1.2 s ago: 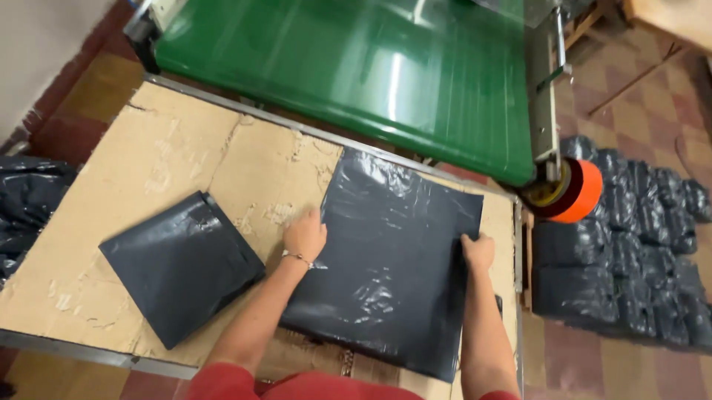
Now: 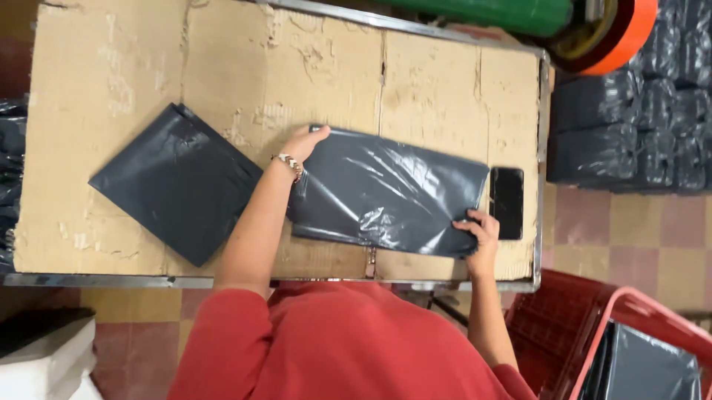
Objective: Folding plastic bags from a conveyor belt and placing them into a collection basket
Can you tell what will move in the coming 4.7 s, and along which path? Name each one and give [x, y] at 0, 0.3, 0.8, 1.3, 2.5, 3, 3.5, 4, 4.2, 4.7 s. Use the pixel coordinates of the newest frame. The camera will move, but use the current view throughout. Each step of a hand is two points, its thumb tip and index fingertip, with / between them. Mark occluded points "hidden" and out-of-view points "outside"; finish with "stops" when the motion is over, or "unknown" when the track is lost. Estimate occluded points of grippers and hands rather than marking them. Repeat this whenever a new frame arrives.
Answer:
black plastic bag: [389, 191] [396, 199] [405, 220] [435, 226] [171, 202] [163, 193] [172, 270] outside outside outside
stack of folded black plastic bags: [178, 183] [178, 183] [178, 183] [178, 183] hidden hidden hidden outside hidden hidden
left hand: [326, 129]/[320, 132] [337, 196]/[323, 164] [407, 264]/[396, 254] [414, 195]/[403, 187] [145, 159]/[132, 154] [175, 186]/[141, 148] [164, 242]/[170, 221] [362, 353]/[373, 330] [418, 368]/[421, 364] [445, 363]/[445, 360]
right hand: [457, 231]/[456, 223] [465, 254]/[458, 229] [369, 279]/[370, 262] [444, 279]/[433, 275] [235, 224]/[251, 218] [171, 275]/[156, 237] [204, 268]/[242, 202] outside outside outside

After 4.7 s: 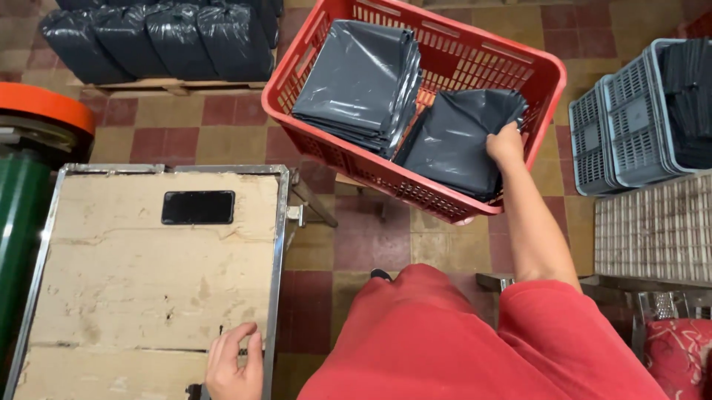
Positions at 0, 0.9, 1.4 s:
black plastic bag: [462, 139] [465, 146] [431, 140]
left hand: [254, 331]/[255, 327] [252, 330]/[253, 323] outside/[215, 395]
right hand: [491, 134]/[506, 129] [443, 176]/[432, 129] [360, 138]/[363, 127]

